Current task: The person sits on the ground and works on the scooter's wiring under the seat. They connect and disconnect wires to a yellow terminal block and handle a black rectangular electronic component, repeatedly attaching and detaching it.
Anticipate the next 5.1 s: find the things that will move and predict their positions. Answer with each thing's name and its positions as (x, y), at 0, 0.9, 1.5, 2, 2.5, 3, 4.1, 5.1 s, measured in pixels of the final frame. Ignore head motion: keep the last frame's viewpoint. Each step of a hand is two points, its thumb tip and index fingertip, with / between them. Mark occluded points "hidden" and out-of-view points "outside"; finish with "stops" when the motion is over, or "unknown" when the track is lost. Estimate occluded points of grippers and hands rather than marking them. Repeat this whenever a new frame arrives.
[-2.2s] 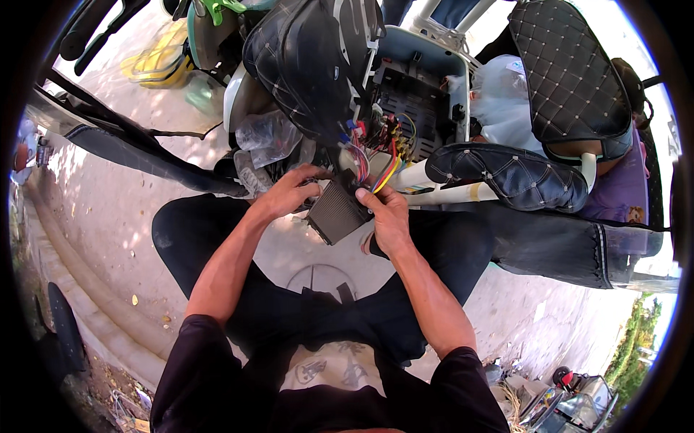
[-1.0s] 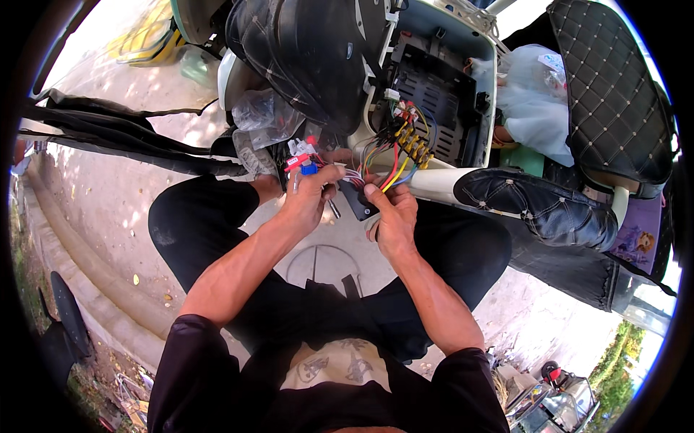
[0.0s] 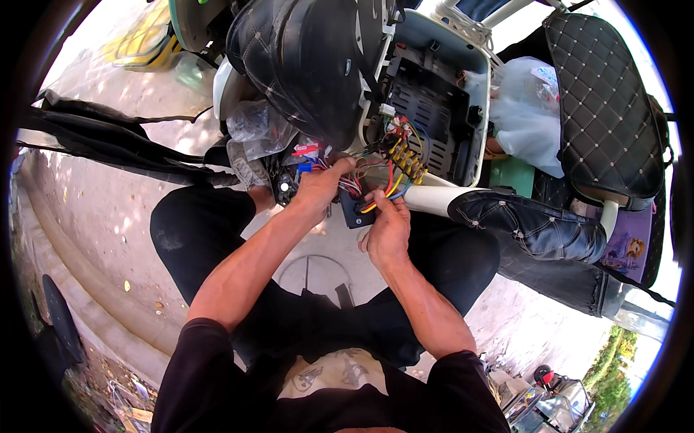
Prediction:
multicolored wire bundle with connectors: (316, 161) (315, 167) (318, 166) (312, 154) (358, 189) (360, 190) (362, 194) (342, 178)
left hand: (352, 162)/(351, 163) (342, 156)/(334, 168) (342, 180)/(332, 196) (367, 171)/(365, 136) (369, 160)/(362, 156) (360, 156)/(357, 161) (375, 147)/(374, 133) (385, 127)/(401, 125)
right hand: (381, 192)/(378, 187) (398, 182)/(388, 193) (392, 182)/(382, 194) (384, 184)/(372, 186) (387, 188)/(381, 202) (392, 191)/(390, 203) (376, 193)/(371, 199) (364, 188)/(358, 199)

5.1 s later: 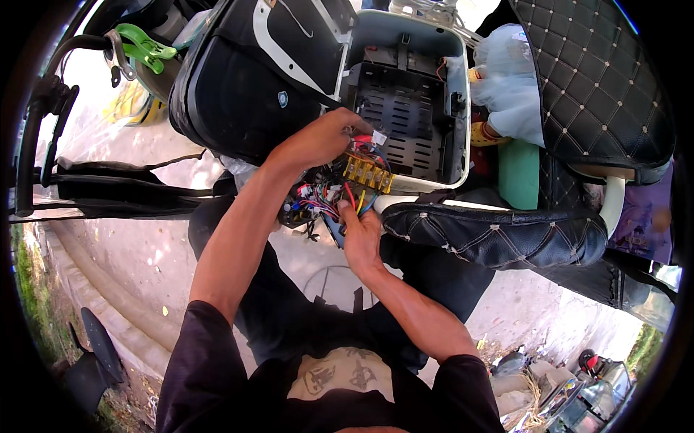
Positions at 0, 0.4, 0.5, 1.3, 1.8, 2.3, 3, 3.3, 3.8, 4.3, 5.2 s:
multicolored wire bundle with connectors: (313, 200) (313, 200) (313, 200) (333, 213) (315, 199) (328, 205) (335, 204) (341, 208) (325, 205) (318, 210) (341, 211)
left hand: (350, 140)/(368, 134) (361, 131)/(362, 128) (363, 131)/(359, 130) (311, 205)/(324, 202) (287, 186)/(286, 180) (316, 181)/(318, 181) (333, 188)/(336, 182) (347, 187)/(350, 187) (323, 180)/(336, 180) (312, 193)/(323, 180) (353, 180)/(354, 173)
right hand: (344, 202)/(342, 214) (346, 203)/(344, 214) (346, 203)/(344, 215) (355, 198)/(349, 212) (360, 194)/(357, 209) (366, 193)/(363, 211) (369, 190)/(365, 210) (371, 190)/(364, 210) (366, 190)/(361, 210) (366, 191)/(361, 208) (366, 192)/(363, 214)

